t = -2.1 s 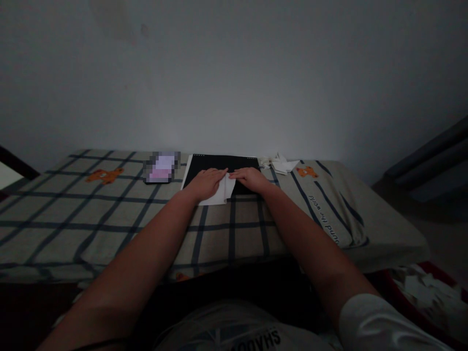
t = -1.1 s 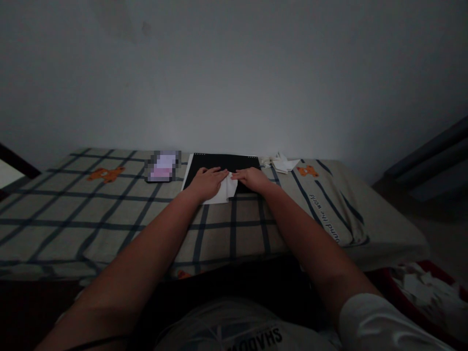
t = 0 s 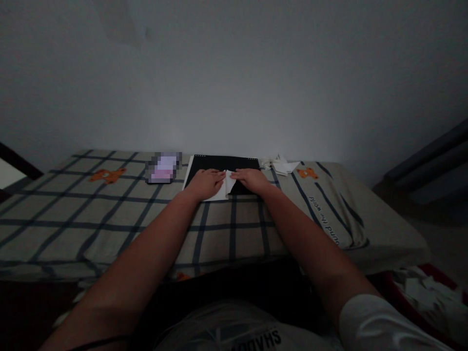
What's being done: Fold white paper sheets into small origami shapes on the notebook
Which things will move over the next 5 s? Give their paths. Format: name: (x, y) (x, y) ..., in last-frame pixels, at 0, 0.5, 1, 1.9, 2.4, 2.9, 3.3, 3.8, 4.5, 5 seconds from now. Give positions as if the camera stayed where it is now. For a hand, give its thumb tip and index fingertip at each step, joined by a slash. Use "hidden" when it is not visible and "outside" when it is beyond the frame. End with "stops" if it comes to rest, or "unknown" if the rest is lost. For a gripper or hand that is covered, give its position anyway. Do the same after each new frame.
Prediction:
folded triangular white paper: (219, 191) (219, 191) (218, 189) (217, 188) (217, 187) (216, 184) (216, 184) stops

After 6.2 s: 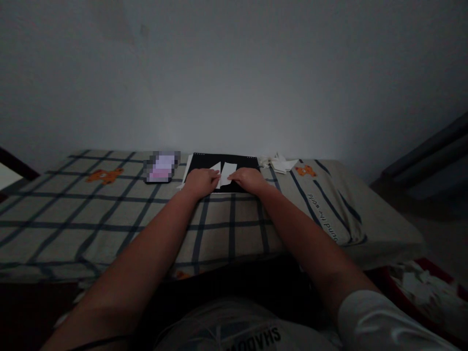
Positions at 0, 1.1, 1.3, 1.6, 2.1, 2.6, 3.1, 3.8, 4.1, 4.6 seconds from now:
white paper strip: (228, 174) (230, 173) (231, 173) (231, 173) (230, 172) (231, 173) (232, 172) (239, 161) (229, 158) (224, 162)
left hand: (220, 179)/(221, 175) (220, 181)/(223, 176) (220, 181)/(223, 176) (221, 181)/(224, 176) (221, 180)/(223, 175) (221, 180)/(223, 176) (220, 179)/(222, 175) (219, 179)/(223, 173) (225, 170)/(224, 164) (222, 166)/(223, 158)
right hand: (234, 181)/(228, 179) (234, 180)/(228, 179) (235, 180)/(229, 179) (236, 180)/(230, 179) (234, 180)/(229, 178) (235, 181)/(230, 180) (236, 181)/(231, 181) (242, 162)/(240, 161) (240, 159)/(239, 158) (230, 165)/(227, 164)

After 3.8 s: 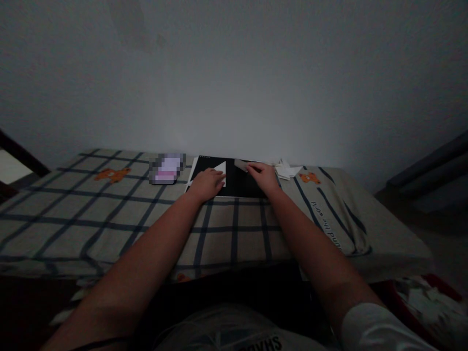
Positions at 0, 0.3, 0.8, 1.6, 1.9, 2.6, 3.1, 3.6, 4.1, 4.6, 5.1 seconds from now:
white paper strip: (244, 166) (234, 162) (229, 166) (226, 167) (227, 170) stops
left hand: (224, 183)/(227, 176) (230, 174)/(229, 168) (227, 170)/(228, 162) (225, 171)/(224, 164) (227, 173)/(226, 166) (224, 169)/(222, 170) (222, 166)/(221, 166) (225, 170)/(224, 170) (226, 172)/(224, 173) (225, 173)/(223, 172) (223, 170)/(222, 167)
right hand: (247, 167)/(244, 165) (245, 163)/(244, 163) (235, 170)/(232, 168) (237, 167)/(235, 167) (236, 170)/(234, 170) (237, 170)/(235, 172) (237, 170)/(236, 172) (240, 169)/(239, 171) (240, 168)/(239, 170) (240, 168)/(240, 169) (241, 169)/(239, 165)

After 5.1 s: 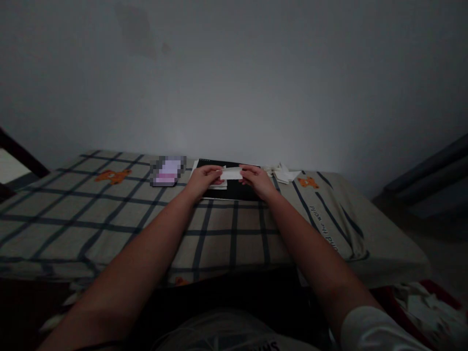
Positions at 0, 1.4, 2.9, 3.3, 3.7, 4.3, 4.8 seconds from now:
white paper strip: (231, 174) (233, 179) (231, 187) stops
left hand: (223, 173)/(222, 170) (230, 178)/(229, 176) (229, 181)/(229, 183) (229, 179)/(229, 181) stops
right hand: (241, 173)/(239, 169) (234, 177)/(233, 178) (233, 178)/(232, 180) (234, 177)/(232, 178) (234, 178)/(234, 180) (231, 180)/(230, 181) (230, 183)/(229, 183)

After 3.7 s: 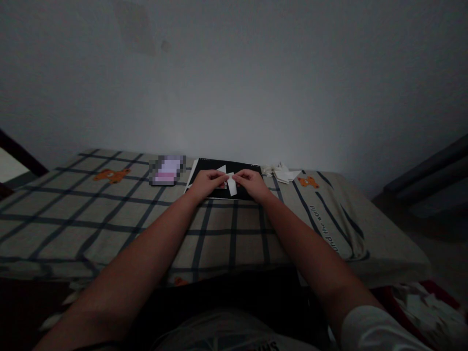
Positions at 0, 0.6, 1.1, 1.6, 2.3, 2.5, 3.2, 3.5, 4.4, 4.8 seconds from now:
white paper strip: (232, 184) (229, 184) (229, 186) (231, 179) (228, 174) (229, 174) (226, 175) (227, 176) stops

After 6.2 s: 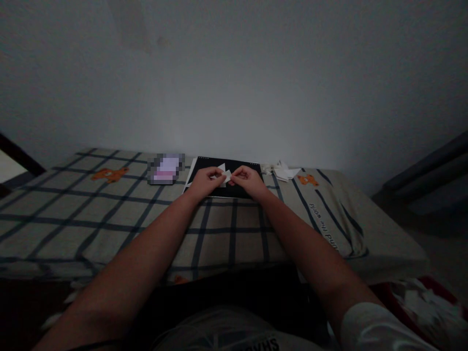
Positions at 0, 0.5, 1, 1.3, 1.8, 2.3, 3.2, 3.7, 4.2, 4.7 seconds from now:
right hand: (231, 178)/(234, 177) (230, 180)/(231, 179) (232, 178)/(234, 172) (232, 175)/(232, 167) (234, 174)/(233, 172) (231, 177)/(230, 175) (230, 180)/(229, 180) stops

